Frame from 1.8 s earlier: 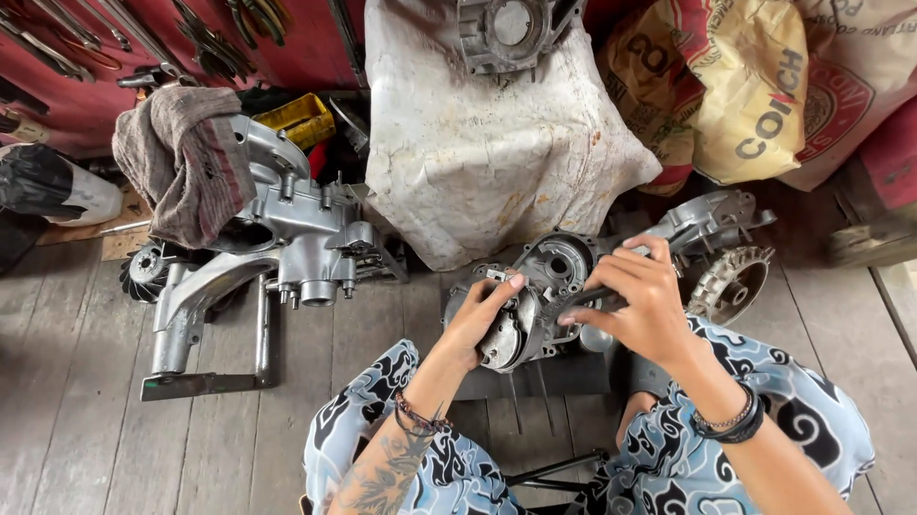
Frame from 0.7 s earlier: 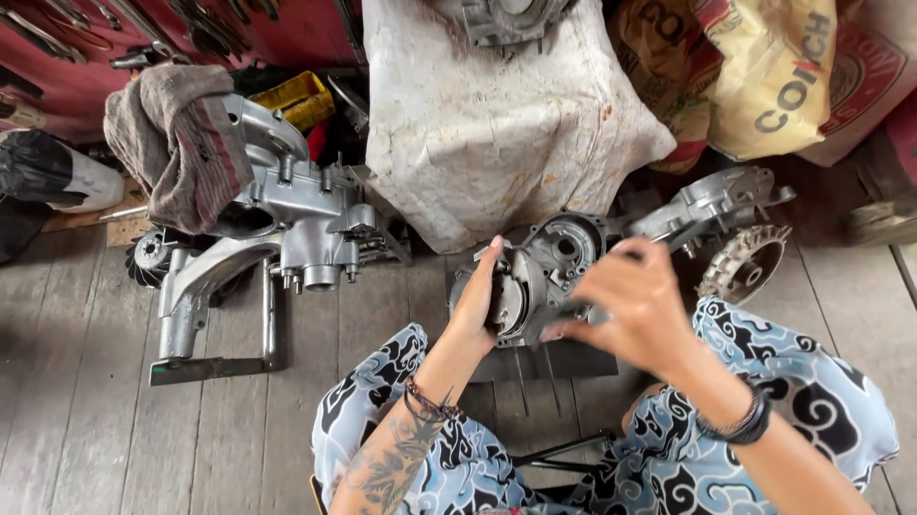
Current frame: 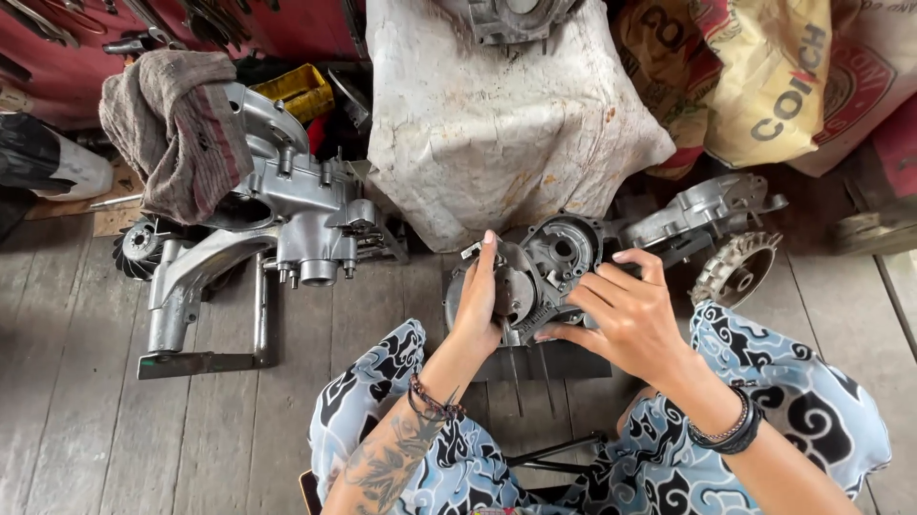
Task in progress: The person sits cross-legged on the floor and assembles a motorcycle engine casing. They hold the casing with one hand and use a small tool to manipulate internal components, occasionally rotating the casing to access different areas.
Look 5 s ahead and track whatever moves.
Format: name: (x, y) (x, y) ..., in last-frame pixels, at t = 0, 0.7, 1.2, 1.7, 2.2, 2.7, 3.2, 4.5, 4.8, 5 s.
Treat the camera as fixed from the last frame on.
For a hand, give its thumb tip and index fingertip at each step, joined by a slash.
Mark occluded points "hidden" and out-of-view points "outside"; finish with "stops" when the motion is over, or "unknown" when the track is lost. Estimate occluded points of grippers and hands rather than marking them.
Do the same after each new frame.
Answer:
round silver metal engine cover: (509, 286) (514, 281) (511, 282) (510, 278) (512, 277) (508, 281) (506, 279) (511, 275) (527, 268) (523, 272)
dark-handled wire brush: (562, 312) (589, 291) (575, 300) (576, 301) (565, 308) (568, 307) (569, 301) (570, 295) (586, 280) (580, 283)
left hand: (496, 230)/(493, 256) (498, 235)/(517, 260) (495, 221)/(496, 249) (489, 238)/(469, 265) (496, 240)/(473, 261) (497, 243)/(466, 258) (486, 240)/(487, 246) (485, 235)/(530, 249) (501, 231)/(529, 238) (503, 239)/(533, 241)
right hand: (534, 326)/(578, 307) (562, 301)/(609, 286) (546, 312)/(585, 295) (547, 316)/(587, 295) (533, 322)/(572, 304) (540, 328)/(568, 293) (543, 327)/(573, 289) (548, 318)/(569, 287) (556, 302)/(581, 277) (553, 300)/(577, 275)

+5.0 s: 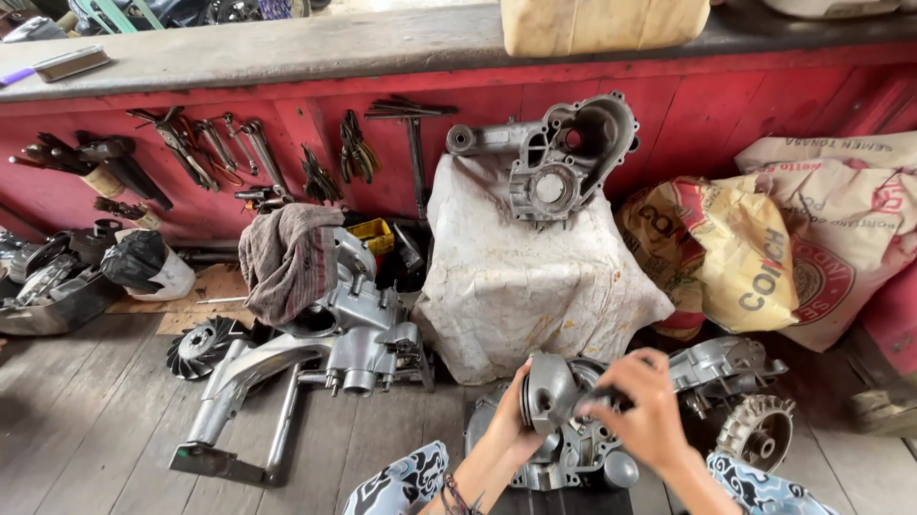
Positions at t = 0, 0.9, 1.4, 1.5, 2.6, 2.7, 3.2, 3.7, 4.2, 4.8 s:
round silver metal engine cover: (547, 391) (528, 395) (525, 403) (523, 397) (510, 386) (520, 392) (527, 394) stops
dark-handled wire brush: (596, 396) (581, 404) (565, 422) (570, 407) (569, 419) (573, 417) (587, 404) (592, 396) (602, 382) (590, 392)
left hand: (531, 359)/(555, 365) (504, 358)/(544, 369) (499, 365)/(539, 368) (497, 365)/(537, 368) (472, 354)/(510, 353) (480, 355)/(529, 360) (492, 357)/(529, 363) (509, 354)/(541, 367) (519, 358)/(547, 363) (521, 356)/(549, 361)
right hand: (574, 409)/(593, 390) (555, 417)/(574, 398) (533, 436)/(566, 420) (547, 414)/(577, 401) (546, 413)/(579, 434) (549, 410)/(582, 433) (555, 404)/(571, 419) (569, 412)/(586, 398) (578, 401)/(603, 382) (568, 417)/(597, 385)

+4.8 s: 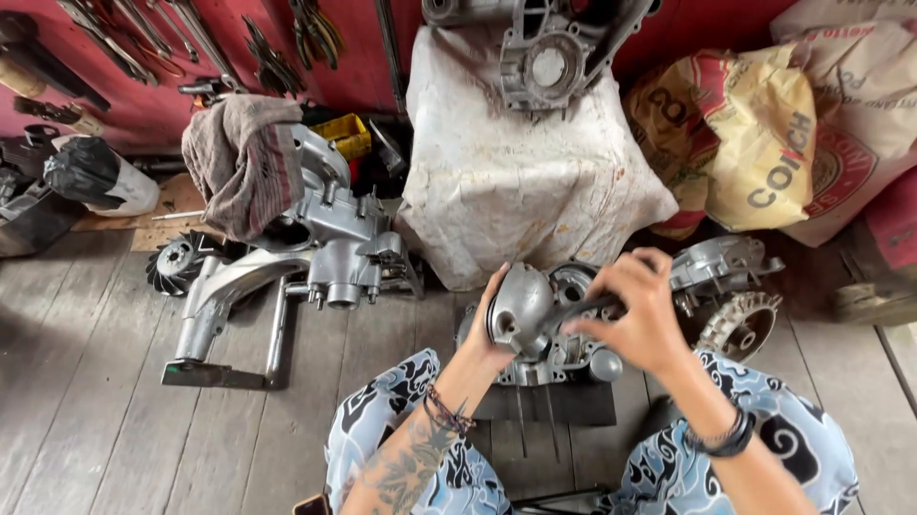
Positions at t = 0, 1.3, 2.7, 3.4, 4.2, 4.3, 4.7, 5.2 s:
round silver metal engine cover: (520, 308) (512, 309) (525, 316) (528, 319) (537, 325) (539, 322) (544, 326) (540, 319)
dark-handled wire brush: (585, 308) (567, 336) (594, 315) (592, 334) (599, 329) (595, 329) (614, 308) (596, 331)
left hand: (510, 269)/(540, 272) (495, 282)/(505, 265) (521, 275)/(546, 283) (531, 270)/(555, 279) (540, 274)/(560, 299) (536, 271)/(554, 297) (546, 276)/(551, 295) (538, 273)/(538, 293)
right hand: (560, 334)/(593, 301) (537, 362)/(570, 329) (562, 343)/(594, 308) (561, 363)/(585, 324) (569, 362)/(594, 320) (570, 357)/(594, 318) (587, 327)/(618, 304) (573, 350)/(601, 318)

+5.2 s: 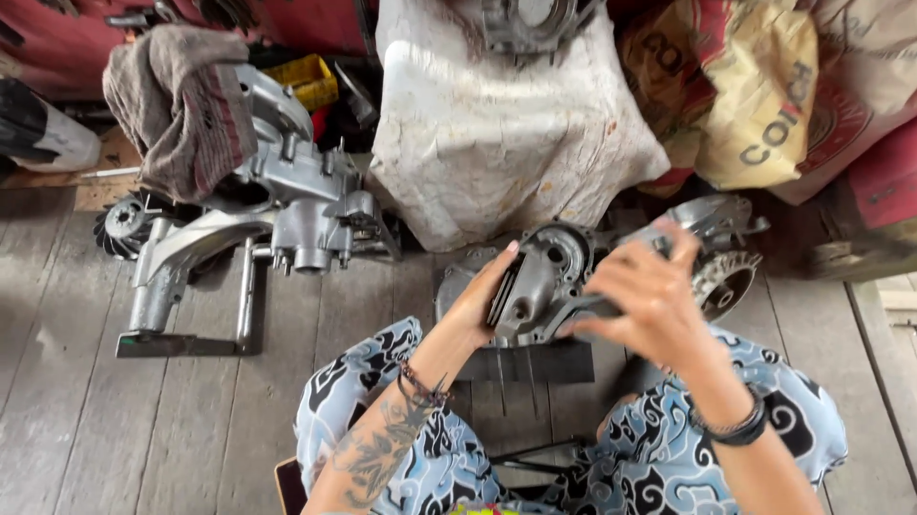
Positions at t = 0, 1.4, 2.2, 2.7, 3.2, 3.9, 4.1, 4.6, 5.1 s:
round silver metal engine cover: (523, 289) (520, 287) (511, 289) (522, 286) (501, 269) (490, 260) (496, 262) (490, 266) (483, 266)
dark-handled wire brush: (583, 306) (579, 306) (590, 298) (597, 290) (597, 304) (557, 328) (568, 315) (558, 323) (551, 319)
left hand: (522, 240)/(521, 259) (504, 234)/(497, 251) (493, 239)/(510, 259) (501, 245)/(509, 255) (472, 229)/(464, 226) (462, 222)/(431, 211) (467, 223)/(433, 215) (465, 234)/(429, 215) (456, 228)/(447, 213)
right hand: (558, 326)/(590, 292) (551, 330)/(586, 298) (558, 317)/(601, 296) (563, 299)/(603, 283) (581, 301)/(582, 272) (551, 341)/(540, 309) (561, 326)/(550, 296) (551, 333)/(533, 310) (542, 330)/(528, 301)

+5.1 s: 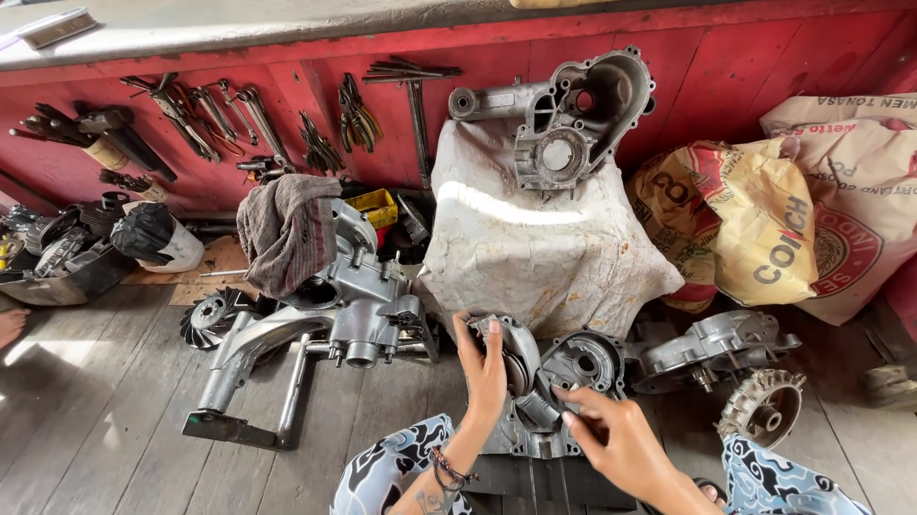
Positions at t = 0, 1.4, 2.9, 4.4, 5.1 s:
round silver metal engine cover: (513, 356) (547, 382) (547, 396) (548, 389) (549, 379)
dark-handled wire brush: (575, 409) (580, 421) (596, 414) (588, 404) (618, 378)
left hand: (491, 322)/(483, 310) (543, 339)/(553, 341) (548, 344)/(584, 344) (534, 333)/(570, 352) (538, 349)/(554, 332)
right hand: (567, 419)/(553, 391) (557, 436)/(576, 416) (568, 438)/(585, 415) (564, 428)/(587, 405) (598, 394)/(622, 378)

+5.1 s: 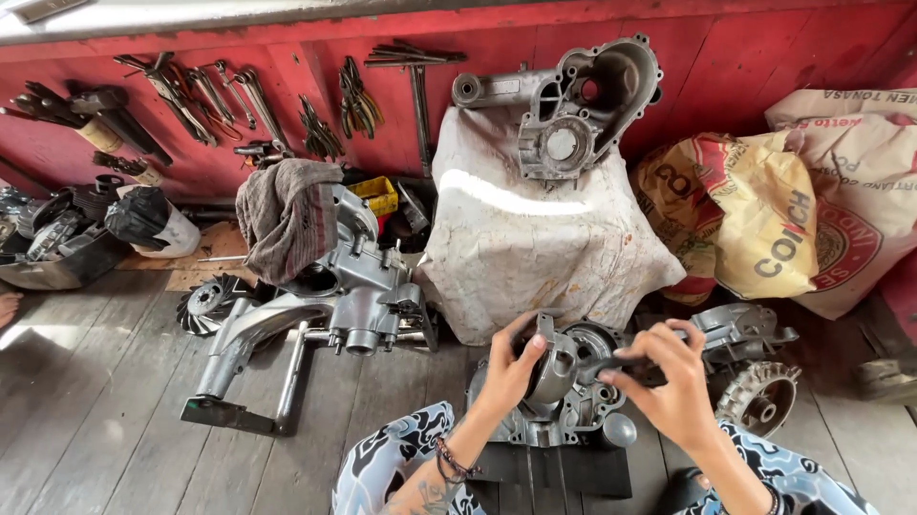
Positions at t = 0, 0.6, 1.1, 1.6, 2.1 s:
dark-handled wire brush: (620, 365) (626, 362) (617, 376) (603, 385) (592, 396)
right hand: (601, 380)/(624, 364) (601, 370)/(632, 359) (591, 382)/(618, 364) (579, 405)/(597, 379) (571, 418)/(591, 394)

